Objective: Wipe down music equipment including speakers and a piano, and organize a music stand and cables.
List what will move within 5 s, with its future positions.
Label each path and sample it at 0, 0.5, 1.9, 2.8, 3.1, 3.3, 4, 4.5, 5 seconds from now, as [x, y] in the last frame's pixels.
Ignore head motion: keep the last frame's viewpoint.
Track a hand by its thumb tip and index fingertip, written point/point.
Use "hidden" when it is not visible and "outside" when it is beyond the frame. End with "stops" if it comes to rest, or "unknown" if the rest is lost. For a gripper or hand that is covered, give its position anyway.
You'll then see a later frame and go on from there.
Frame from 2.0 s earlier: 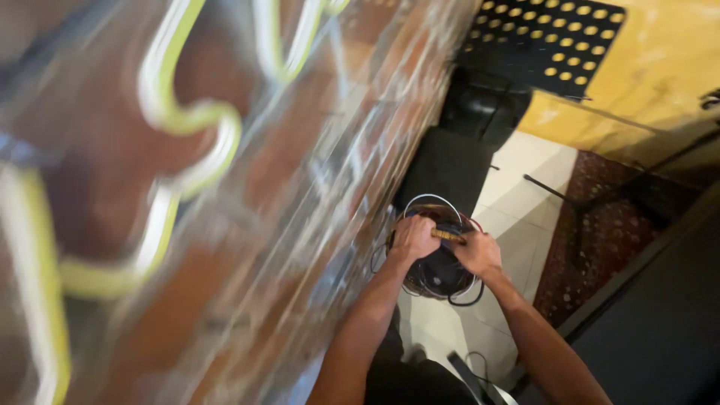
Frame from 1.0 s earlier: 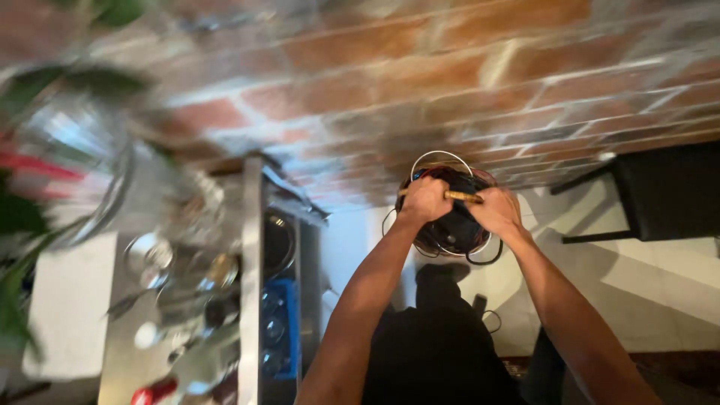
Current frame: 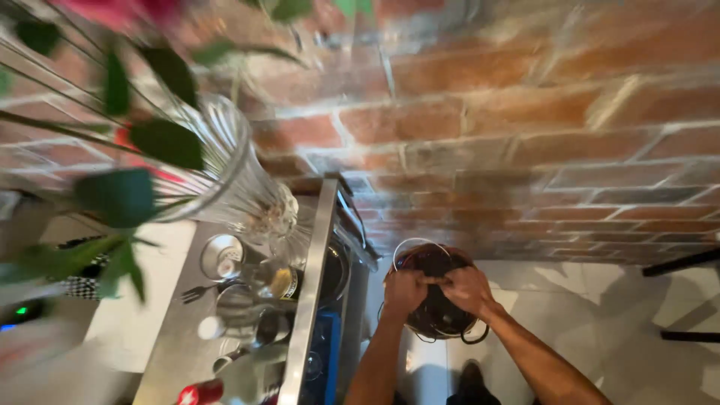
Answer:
round basket of cables with wooden handle: [435, 292] [418, 267] [406, 275] [402, 319] [402, 319] [402, 319] hidden hidden hidden
left hand: [422, 274]/[420, 279] [409, 260]/[409, 258] [401, 268]/[395, 271] [481, 314]/[466, 315] [544, 339]/[524, 336] [587, 352]/[563, 348] outside outside outside
right hand: [443, 283]/[448, 283] [423, 259]/[430, 258] [414, 266]/[418, 267] [485, 316]/[495, 324] [559, 340]/[571, 355] [617, 371]/[626, 389] outside outside outside

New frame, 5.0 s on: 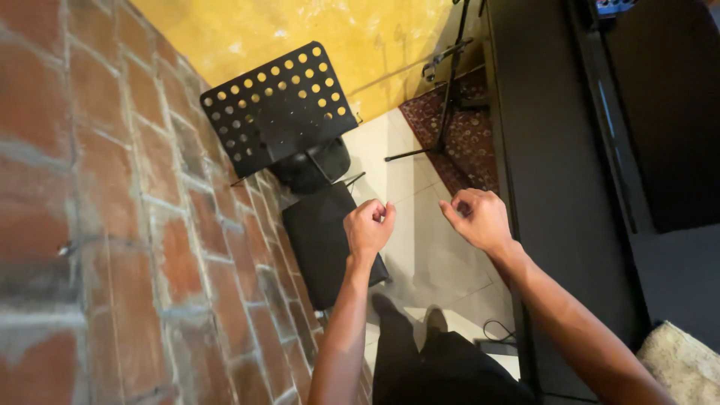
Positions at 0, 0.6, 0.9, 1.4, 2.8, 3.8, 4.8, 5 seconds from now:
black perforated music stand: [279, 110] [279, 110] [279, 110] [279, 110] [316, 96] [323, 119] [313, 123] [309, 121]
left hand: [391, 202]/[381, 217] [372, 156]/[363, 169] [332, 144]/[327, 158] [287, 144]/[287, 158] [276, 120]/[257, 136] [280, 139]/[262, 149] [287, 164]/[258, 172] [293, 165]/[262, 170]
right hand: [442, 205]/[457, 211] [408, 156]/[421, 162] [362, 128]/[375, 131] [319, 106]/[330, 106] [360, 83]/[375, 79] [367, 109]/[381, 106] [351, 112]/[362, 100] [358, 114]/[372, 91]

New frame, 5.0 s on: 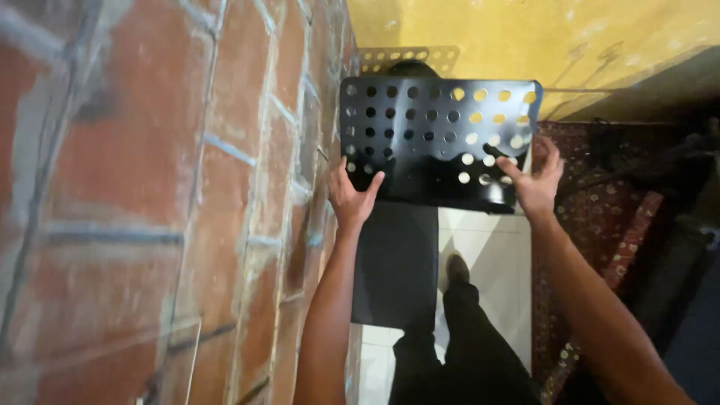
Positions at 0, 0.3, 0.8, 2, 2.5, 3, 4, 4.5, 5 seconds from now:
black perforated music stand: [436, 143] [537, 14] stops
black padded piano bench: [395, 263] [395, 263] [395, 263] [392, 291] [406, 297] [409, 319] [394, 326] [395, 323] [403, 347]
left hand: [382, 175]/[343, 157] [390, 203]/[358, 193] [389, 263]/[363, 251] [377, 296]/[345, 277] [388, 303]/[351, 280] [388, 331]/[352, 311] [372, 349]/[339, 327] [369, 343]/[339, 324] [400, 387]/[364, 350]
right hand: [500, 162]/[539, 140] [493, 211]/[535, 188] [450, 267]/[476, 241] [411, 296]/[448, 267] [430, 304]/[437, 301] [436, 332]/[443, 325] [425, 339]/[433, 336] [422, 336]/[430, 335] [429, 384]/[459, 343]

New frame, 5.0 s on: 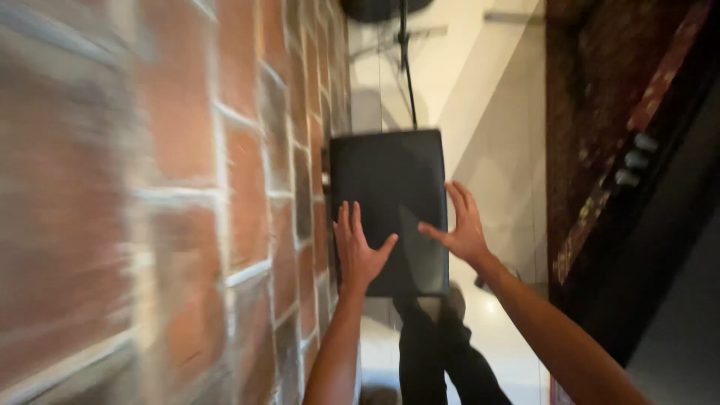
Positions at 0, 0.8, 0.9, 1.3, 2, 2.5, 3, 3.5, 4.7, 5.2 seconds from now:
black perforated music stand: [403, 28] [403, 28] [403, 28] [403, 28] [403, 28] [403, 28] [403, 28] [403, 28] outside outside
left hand: [394, 236]/[352, 203] [395, 392]/[227, 356] [394, 385]/[212, 345] [402, 296]/[181, 196] outside outside outside outside outside outside
right hand: [422, 227]/[451, 183] outside outside outside outside outside outside outside unknown

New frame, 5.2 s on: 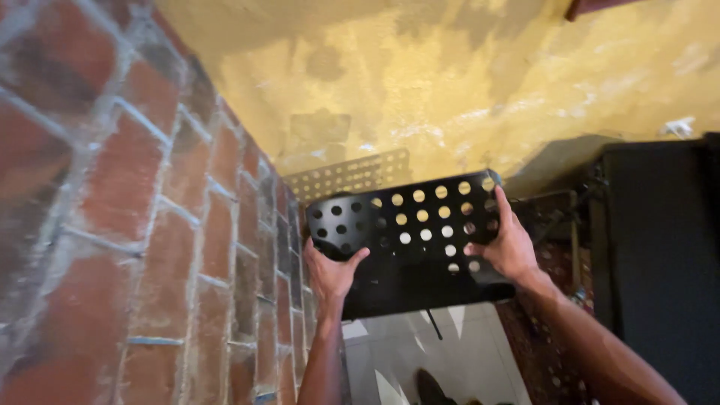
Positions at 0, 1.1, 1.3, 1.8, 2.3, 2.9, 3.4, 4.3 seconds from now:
black perforated music stand: [407, 244] [443, 244] [445, 246] [443, 262] [440, 261] [441, 262] [438, 258] [435, 228]
left hand: [367, 251]/[310, 235] [397, 251]/[345, 231] [399, 253]/[348, 231] [394, 247]/[354, 211] [401, 234]/[377, 188] [399, 236]/[375, 193] [396, 239]/[364, 201] [468, 252]/[457, 201]
right hand: [469, 251]/[504, 185] [501, 258]/[542, 196] [504, 270]/[551, 208] [494, 297]/[564, 258] [479, 315]/[557, 302] [477, 306]/[554, 293] [480, 296]/[546, 271] [513, 280]/[580, 252]

